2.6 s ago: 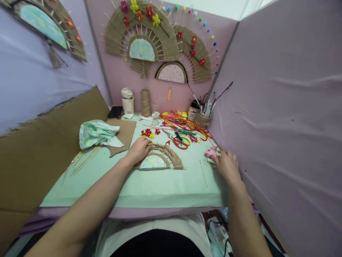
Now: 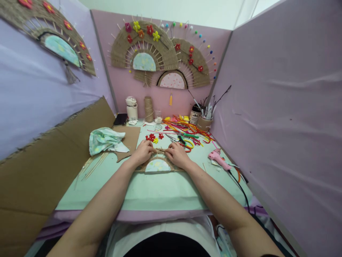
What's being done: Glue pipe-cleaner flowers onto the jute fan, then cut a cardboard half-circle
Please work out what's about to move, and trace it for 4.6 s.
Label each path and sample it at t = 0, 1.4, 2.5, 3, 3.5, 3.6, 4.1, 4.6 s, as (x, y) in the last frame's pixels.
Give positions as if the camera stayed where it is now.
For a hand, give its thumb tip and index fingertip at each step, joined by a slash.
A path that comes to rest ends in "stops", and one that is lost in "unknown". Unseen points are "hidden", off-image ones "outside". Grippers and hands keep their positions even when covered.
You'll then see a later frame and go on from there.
pink hot glue gun: (218, 158) (214, 155) (216, 155) (224, 141) (196, 144) (189, 147) (182, 150) (183, 150)
yellow pipe-cleaner flower: (146, 143) (146, 143) (148, 143) (148, 133) (160, 141) (161, 142) stops
left hand: (151, 151)/(157, 153) (143, 140)/(142, 138) (146, 141)/(147, 142) (149, 134)/(147, 133) (161, 141)/(159, 141) (162, 142)/(160, 142) stops
right hand: (165, 152)/(165, 153) (216, 156)/(221, 153) (217, 155)/(222, 158) (225, 147)/(222, 145) (196, 148)/(192, 149) (191, 150)/(187, 151) (184, 155)/(180, 154) (185, 155)/(181, 158)

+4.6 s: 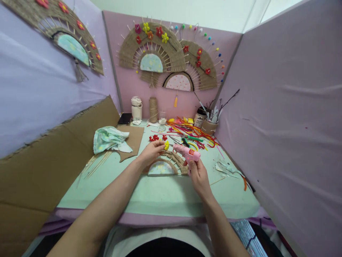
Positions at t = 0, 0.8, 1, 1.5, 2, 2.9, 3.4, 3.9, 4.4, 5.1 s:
pink hot glue gun: (189, 153) (188, 154) (188, 154) (196, 154) (202, 154) stops
yellow pipe-cleaner flower: (167, 145) (167, 145) (165, 144) (162, 144) (166, 148) (175, 151) stops
left hand: (168, 145)/(166, 145) (168, 145)/(166, 145) (166, 143)/(164, 143) (161, 144)/(160, 144) (163, 147)/(165, 148) (170, 149)/(170, 151) stops
right hand: (190, 159)/(185, 161) (190, 161)/(186, 162) (190, 160)/(186, 160) (197, 157)/(192, 159) (202, 158)/(196, 159) stops

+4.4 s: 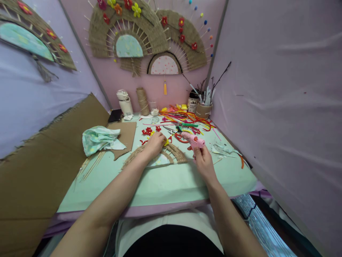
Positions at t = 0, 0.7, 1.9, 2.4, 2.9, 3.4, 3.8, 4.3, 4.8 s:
pink hot glue gun: (195, 141) (195, 141) (199, 142) (195, 142) (180, 143) (174, 144) stops
yellow pipe-cleaner flower: (166, 142) (166, 143) (159, 145) stops
red pipe-cleaner flower: (144, 132) (144, 132) (144, 132) (144, 127) (146, 133) (147, 136) (150, 138) stops
left hand: (163, 141)/(166, 142) (164, 142)/(166, 143) (144, 130)/(142, 130) (146, 127)/(144, 126) (148, 137)/(146, 132) (150, 138)/(148, 134) (151, 139)/(150, 135) stops
right hand: (195, 145)/(191, 145) (195, 145)/(191, 146) (199, 145)/(194, 146) (195, 147)/(190, 146) (182, 148)/(176, 145) (176, 150)/(170, 152) (175, 150)/(170, 152) (176, 150)/(173, 155) (177, 150)/(174, 155)

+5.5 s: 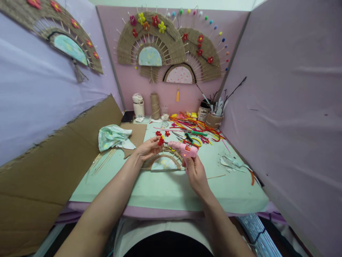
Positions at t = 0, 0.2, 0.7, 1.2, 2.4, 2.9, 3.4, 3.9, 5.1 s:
pink hot glue gun: (185, 150) (187, 150) (195, 149) stops
right hand: (188, 156)/(184, 161) (189, 156)/(185, 160) (198, 153)/(190, 158) stops

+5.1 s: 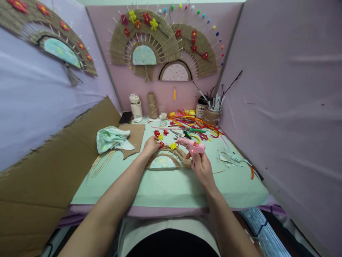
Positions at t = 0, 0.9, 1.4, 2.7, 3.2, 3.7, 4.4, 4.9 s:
pink hot glue gun: (193, 146) (200, 146) (196, 148) (191, 149) stops
yellow pipe-cleaner flower: (160, 137) (160, 137) (161, 133) (167, 142) stops
left hand: (160, 145)/(159, 141) (159, 135)/(161, 135) (161, 131)/(160, 131) (169, 142)/(166, 140) stops
right hand: (195, 151)/(189, 155) (202, 150)/(195, 150) (199, 151)/(192, 153) (193, 155)/(188, 159) stops

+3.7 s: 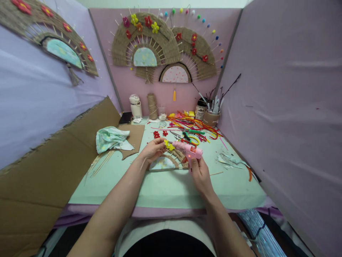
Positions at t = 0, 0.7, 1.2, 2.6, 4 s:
pink hot glue gun: (190, 151) (190, 151) (190, 151) (198, 149) (201, 148)
left hand: (168, 143)/(166, 141) (168, 143)/(166, 141) (168, 143)/(166, 141) (162, 139)/(163, 140) (164, 141)/(165, 143)
right hand: (192, 157)/(187, 160) (193, 156)/(187, 159) (193, 156)/(188, 160) (201, 154)/(196, 158) (203, 153)/(197, 153)

